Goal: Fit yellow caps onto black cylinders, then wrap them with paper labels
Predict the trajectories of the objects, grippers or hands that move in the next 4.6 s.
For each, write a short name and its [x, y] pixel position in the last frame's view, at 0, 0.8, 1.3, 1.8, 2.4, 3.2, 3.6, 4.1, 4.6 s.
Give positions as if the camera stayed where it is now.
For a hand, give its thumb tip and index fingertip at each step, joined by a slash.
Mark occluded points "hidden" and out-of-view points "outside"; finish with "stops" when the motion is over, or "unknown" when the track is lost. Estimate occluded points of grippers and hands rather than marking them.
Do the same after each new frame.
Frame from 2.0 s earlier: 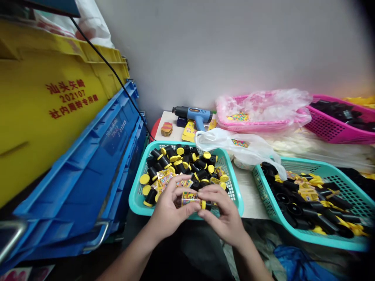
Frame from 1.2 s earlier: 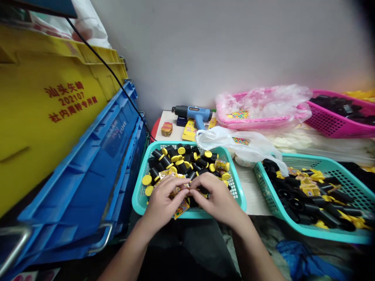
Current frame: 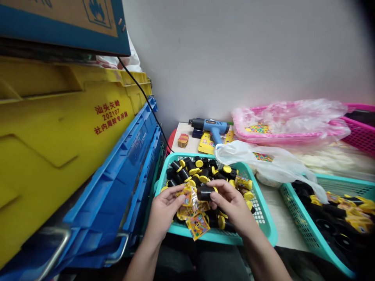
black cylinder with yellow cap: [206, 193] [210, 201] [203, 209] [214, 218] hidden hidden hidden hidden hidden
yellow printed label sleeve: [189, 194] [197, 199] [200, 209] [211, 218] hidden hidden hidden hidden hidden
black cylinder with yellow cap: hidden hidden hidden hidden [223, 182] [221, 203] [224, 202] [239, 221] [234, 217]
yellow printed label sleeve: hidden hidden hidden hidden hidden [200, 200] [204, 199] [213, 210] [216, 205]
left hand: [188, 196]/[185, 186] [196, 198]/[196, 196] [209, 218]/[210, 202] [226, 231]/[219, 211] [201, 231]/[205, 222] [196, 202]/[197, 194] [197, 204]/[200, 197] [208, 209]/[201, 191] [213, 210]/[203, 201]
right hand: [212, 193]/[209, 188] [217, 201]/[211, 195] [213, 218]/[209, 203] [230, 217]/[219, 199] [224, 183]/[218, 176] [210, 200]/[212, 205] [214, 198]/[214, 201] [229, 221]/[220, 220] [221, 209]/[220, 220]

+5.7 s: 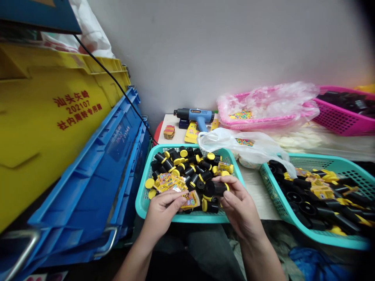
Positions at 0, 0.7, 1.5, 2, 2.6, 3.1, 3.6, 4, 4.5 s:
black cylinder with yellow cap: [216, 188] [194, 202] [227, 204] hidden hidden hidden hidden hidden hidden
yellow printed label sleeve: [190, 200] [191, 202] [224, 204] hidden hidden hidden hidden hidden hidden
black cylinder with yellow cap: hidden hidden hidden hidden [214, 199] [206, 203] [209, 206] [213, 200] [216, 189]
yellow printed label sleeve: hidden hidden hidden hidden [174, 188] [191, 198] [198, 189] [198, 190] [191, 194]
left hand: [184, 197]/[188, 194] [192, 202]/[194, 193] [232, 202]/[232, 182] [168, 189]/[166, 177] [168, 186]/[174, 185] [184, 194]/[194, 198] [197, 195]/[189, 180] [200, 197]/[189, 178] [189, 193]/[187, 191]
right hand: [223, 192]/[220, 181] [198, 210]/[197, 195] [252, 182]/[246, 175] [194, 162]/[189, 157] [213, 186]/[205, 194] [191, 202]/[196, 200] [206, 190]/[198, 194] [202, 191]/[206, 201] [220, 192]/[218, 181]

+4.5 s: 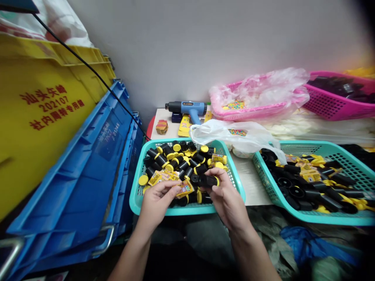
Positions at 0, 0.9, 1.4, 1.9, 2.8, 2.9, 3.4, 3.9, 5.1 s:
black cylinder with yellow cap: [208, 181] [185, 199] [216, 173] hidden hidden hidden hidden hidden hidden
yellow printed label sleeve: [184, 188] [181, 199] [214, 172] hidden hidden hidden hidden hidden hidden
black cylinder with yellow cap: hidden hidden hidden [201, 153] [214, 182] [204, 197] [204, 194] [203, 201] [199, 189]
yellow printed label sleeve: hidden hidden hidden [163, 181] [170, 183] [180, 188] [193, 174] [184, 200] [187, 189]
left hand: [181, 187]/[180, 185] [191, 206]/[188, 193] [186, 191]/[183, 175] [166, 184]/[162, 172] [159, 186]/[165, 187] [170, 190]/[175, 194] [171, 186]/[172, 172] [183, 211]/[181, 176] [182, 185]/[183, 182]
right hand: [212, 183]/[210, 173] [195, 195]/[185, 181] [209, 176]/[207, 163] [199, 160]/[198, 150] [214, 165]/[205, 177] [199, 179]/[193, 191] [198, 177]/[201, 187] [187, 199]/[190, 205] [202, 195]/[198, 182]

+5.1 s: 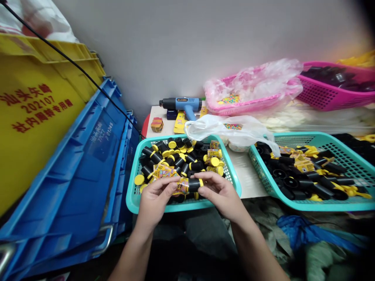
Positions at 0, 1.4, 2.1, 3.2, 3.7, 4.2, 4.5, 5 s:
black cylinder with yellow cap: hidden hidden [203, 151] [204, 189] [205, 190] [205, 182] [202, 185] [196, 188]
yellow printed label sleeve: hidden [152, 180] [145, 168] [186, 183] [185, 188] [181, 187] stops
left hand: [177, 182]/[178, 179] [157, 181]/[156, 174] [141, 176]/[143, 174] [184, 186]/[182, 182] [182, 185]/[180, 182] [174, 182]/[173, 179] [174, 185]/[172, 182] [175, 185]/[175, 183]
right hand: [197, 190]/[194, 178] [199, 146]/[202, 146] [203, 146]/[200, 149] [187, 188]/[192, 194] [188, 190]/[193, 196] [211, 183]/[207, 172] [208, 186]/[204, 177] [199, 191]/[196, 181]

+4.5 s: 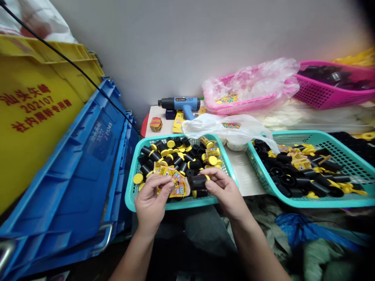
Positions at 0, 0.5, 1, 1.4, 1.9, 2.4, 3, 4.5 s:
black cylinder with yellow cap: [199, 183] [193, 186] [182, 187] [182, 191] hidden hidden hidden hidden
black cylinder with yellow cap: hidden hidden hidden hidden [194, 167] [203, 171] [213, 185] [184, 165]
yellow printed label sleeve: hidden hidden hidden hidden hidden [177, 181] [175, 177] [155, 178]
left hand: [171, 182]/[170, 180] [173, 183]/[172, 181] [186, 187]/[183, 180] [189, 197]/[187, 185] [174, 147]/[171, 136] [179, 190]/[181, 178] [176, 187]/[180, 184] [151, 176]/[150, 178]
right hand: [205, 184]/[201, 175] [196, 189]/[194, 179] [187, 196]/[187, 181] [192, 188]/[183, 180] [192, 166]/[191, 159] [203, 166]/[204, 165] [210, 167]/[203, 181] [174, 160]/[176, 160]

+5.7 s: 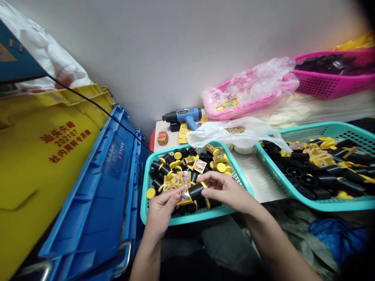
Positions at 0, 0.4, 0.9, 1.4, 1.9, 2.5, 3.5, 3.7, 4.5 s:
black cylinder with yellow cap: [197, 190] [199, 191] [186, 199] [197, 202] [216, 180] hidden hidden hidden hidden
yellow printed label sleeve: [183, 196] [186, 196] [182, 199] [194, 202] [213, 181] hidden hidden hidden hidden
yellow printed label sleeve: [199, 165] [199, 165] [199, 165] [199, 165] [199, 165] [198, 155] hidden hidden hidden
black cylinder with yellow cap: hidden hidden hidden hidden hidden hidden [179, 156] [177, 152] [191, 183]
yellow printed label sleeve: hidden hidden hidden hidden hidden [177, 183] [169, 183] [166, 184] [178, 190]
left hand: [180, 193]/[184, 189] [182, 191]/[185, 188] [188, 200]/[187, 190] [206, 206]/[201, 195] [177, 179]/[177, 176] [176, 180]/[174, 172] [166, 187]/[161, 191] [163, 187]/[160, 182] [175, 186]/[177, 186]
right hand: [200, 193]/[197, 185] [202, 187]/[200, 188] [194, 207]/[191, 191] [205, 197]/[193, 186] [212, 179]/[211, 173] [191, 160]/[191, 157] [180, 159]/[175, 156] [181, 158]/[173, 155] [194, 177]/[191, 176]

